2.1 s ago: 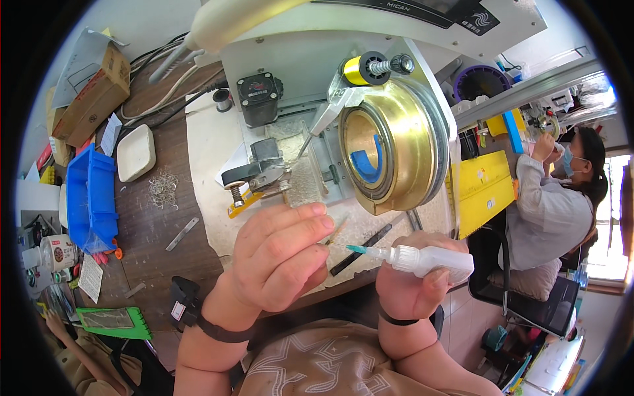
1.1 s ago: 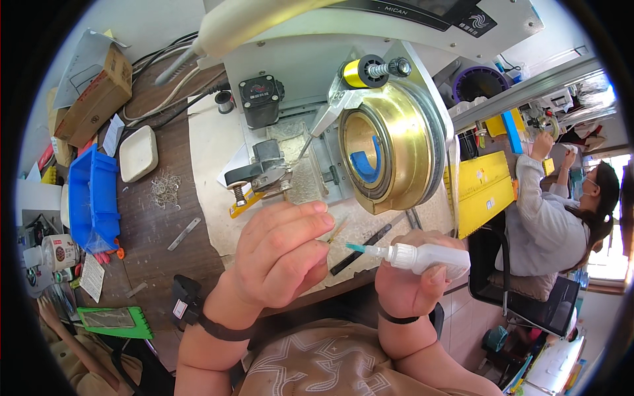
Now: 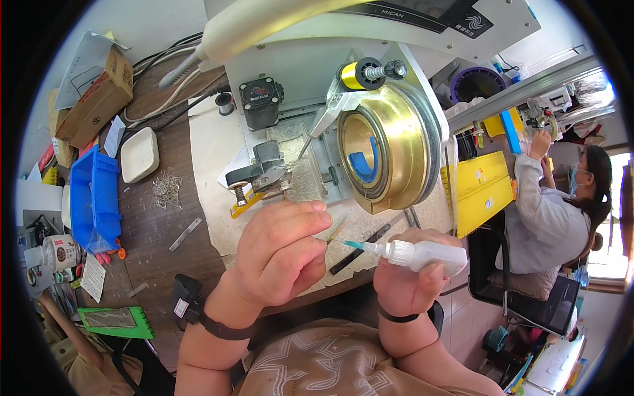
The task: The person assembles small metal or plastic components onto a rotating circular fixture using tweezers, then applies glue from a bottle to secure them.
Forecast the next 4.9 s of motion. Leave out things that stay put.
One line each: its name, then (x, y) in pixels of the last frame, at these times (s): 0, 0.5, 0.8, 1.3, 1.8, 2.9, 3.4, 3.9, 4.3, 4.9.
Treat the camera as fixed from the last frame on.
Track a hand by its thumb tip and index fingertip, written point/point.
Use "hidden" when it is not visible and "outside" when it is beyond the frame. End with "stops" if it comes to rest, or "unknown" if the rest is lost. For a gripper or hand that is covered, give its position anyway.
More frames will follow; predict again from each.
white glue bottle with teal needle tip: (421, 256) (424, 258) (422, 257) (423, 258) (422, 257) (455, 259) (536, 116) (492, 106) hidden hidden
black craft knife: (360, 249) (360, 249) (360, 249) (360, 249) (360, 249) (360, 249) (360, 249) (360, 249) (360, 249) (442, 306)
left hand: (321, 240)/(315, 246) (322, 242)/(319, 247) (323, 242)/(318, 246) (323, 241)/(319, 245) (322, 241)/(319, 245) (310, 239)/(306, 238) (286, 229)/(286, 232) (293, 229)/(294, 232) (307, 228)/(308, 229) (304, 226)/(302, 227)
right hand: (436, 273)/(433, 237) (437, 276)/(437, 242) (436, 276)/(435, 242) (434, 276)/(435, 243) (435, 274)/(436, 240) (466, 275)/(459, 240) (530, 109)/(524, 113) (478, 105)/(483, 113) (395, 241)/(395, 236) (402, 297)/(430, 287)

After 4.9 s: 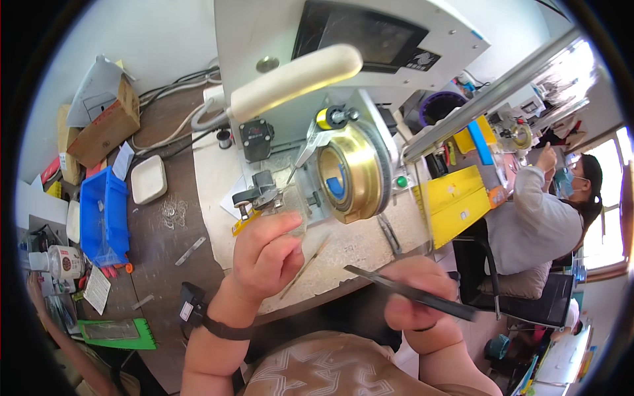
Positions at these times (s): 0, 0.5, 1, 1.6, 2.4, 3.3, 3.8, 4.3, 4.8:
black craft knife: (411, 293) (378, 271) (368, 277) (364, 276) (365, 275) (350, 264) stops
small fishing hook with thin line: hidden (308, 246) (309, 247) (309, 248) (309, 251) hidden hidden (393, 374) (449, 341)
left hand: (292, 240)/(290, 239) (303, 251)/(303, 249) (307, 252)/(306, 248) unknown
right hand: (379, 293)/(398, 278) (361, 295)/(395, 265) (341, 291)/(365, 262) (337, 282)/(354, 256) (360, 295)/(371, 280) (421, 150)/(421, 149) (454, 274)/(455, 260) (412, 374)/(412, 367) (449, 347)/(453, 346)

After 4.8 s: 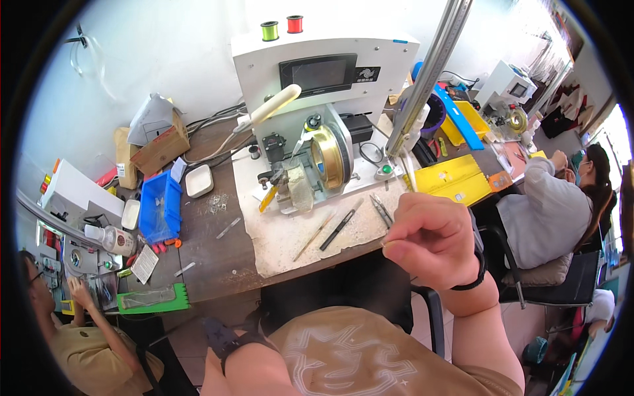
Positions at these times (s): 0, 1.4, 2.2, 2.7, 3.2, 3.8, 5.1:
small fishing hook with thin line: (383, 244) (346, 294) (345, 291) (357, 300) (505, 1) outside hidden
right hand: (386, 250)/(389, 249) (370, 291)/(367, 276) (376, 291)/(365, 275) (368, 300)/(370, 288) (508, 2)/(501, 5) outside (396, 148)/(397, 146)

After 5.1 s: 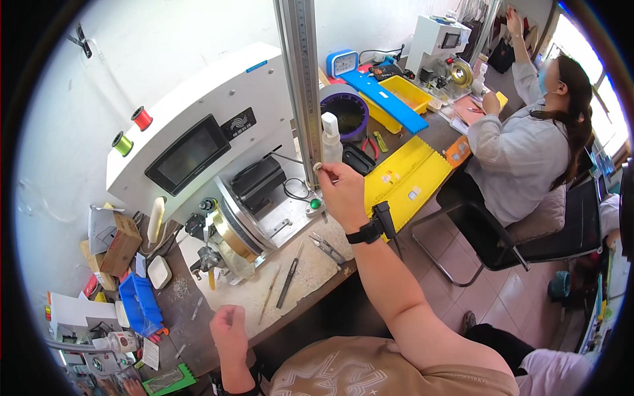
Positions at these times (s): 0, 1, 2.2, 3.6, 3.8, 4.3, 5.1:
left hand: (240, 309)/(242, 313) (210, 321)/(215, 329) (230, 320)/(234, 325) (224, 235)/(230, 226) (225, 231)/(233, 230) (212, 313)/(219, 313) (198, 336)/(199, 333)
right hand: (321, 172)/(321, 167) (231, 336)/(242, 329) (249, 333)/(259, 325) (237, 221)/(231, 220) (237, 223)/(231, 221) (277, 225)/(265, 214) (225, 347)/(216, 333)

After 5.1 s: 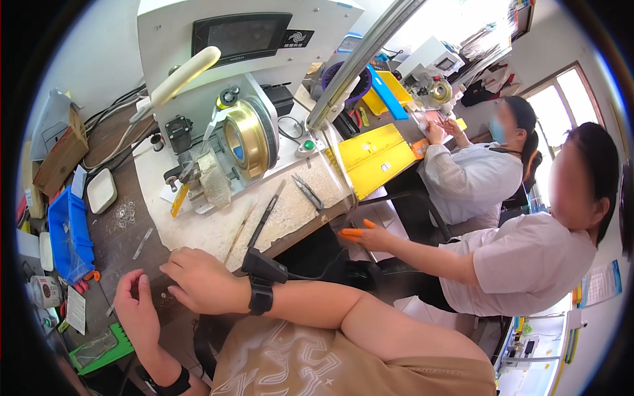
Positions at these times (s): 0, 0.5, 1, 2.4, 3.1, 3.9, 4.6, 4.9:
left hand: (140, 277)/(140, 274) (129, 272)/(129, 270) (126, 258)/(125, 255) (130, 247)/(130, 247) (190, 200)/(183, 197) (153, 176)/(159, 186) (184, 211)/(180, 207) (178, 192)/(181, 203)
right hand: (177, 292)/(167, 271) (170, 294)/(162, 276) (161, 269)/(151, 245) (140, 253)/(139, 244) (216, 180)/(211, 186) (203, 160)/(201, 169) (209, 159)/(202, 166) (202, 161)/(201, 167)

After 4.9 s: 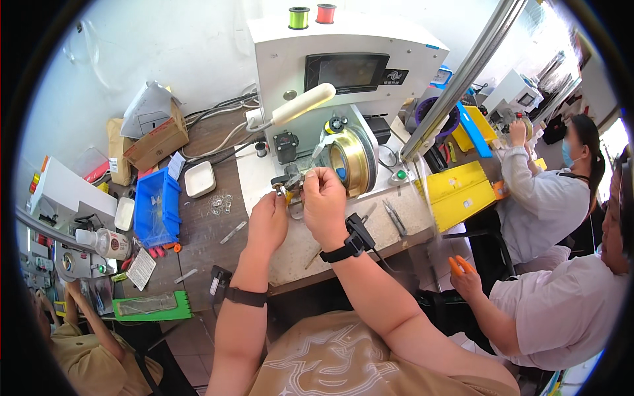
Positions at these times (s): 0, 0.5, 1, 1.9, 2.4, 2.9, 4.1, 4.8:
left hand: (280, 195)/(280, 204) (276, 195)/(274, 205) (281, 215)/(273, 204) (272, 224)/(269, 213) (333, 206)/(324, 176) (291, 192)/(286, 196) (258, 180)/(253, 186) (258, 182)/(254, 189)
right hand: (308, 172)/(305, 177) (301, 174)/(298, 178) (302, 175)/(297, 178) (362, 238)/(353, 232) (393, 253)/(380, 251) (375, 285)/(368, 282) (370, 285)/(364, 281) (370, 286)/(363, 282)

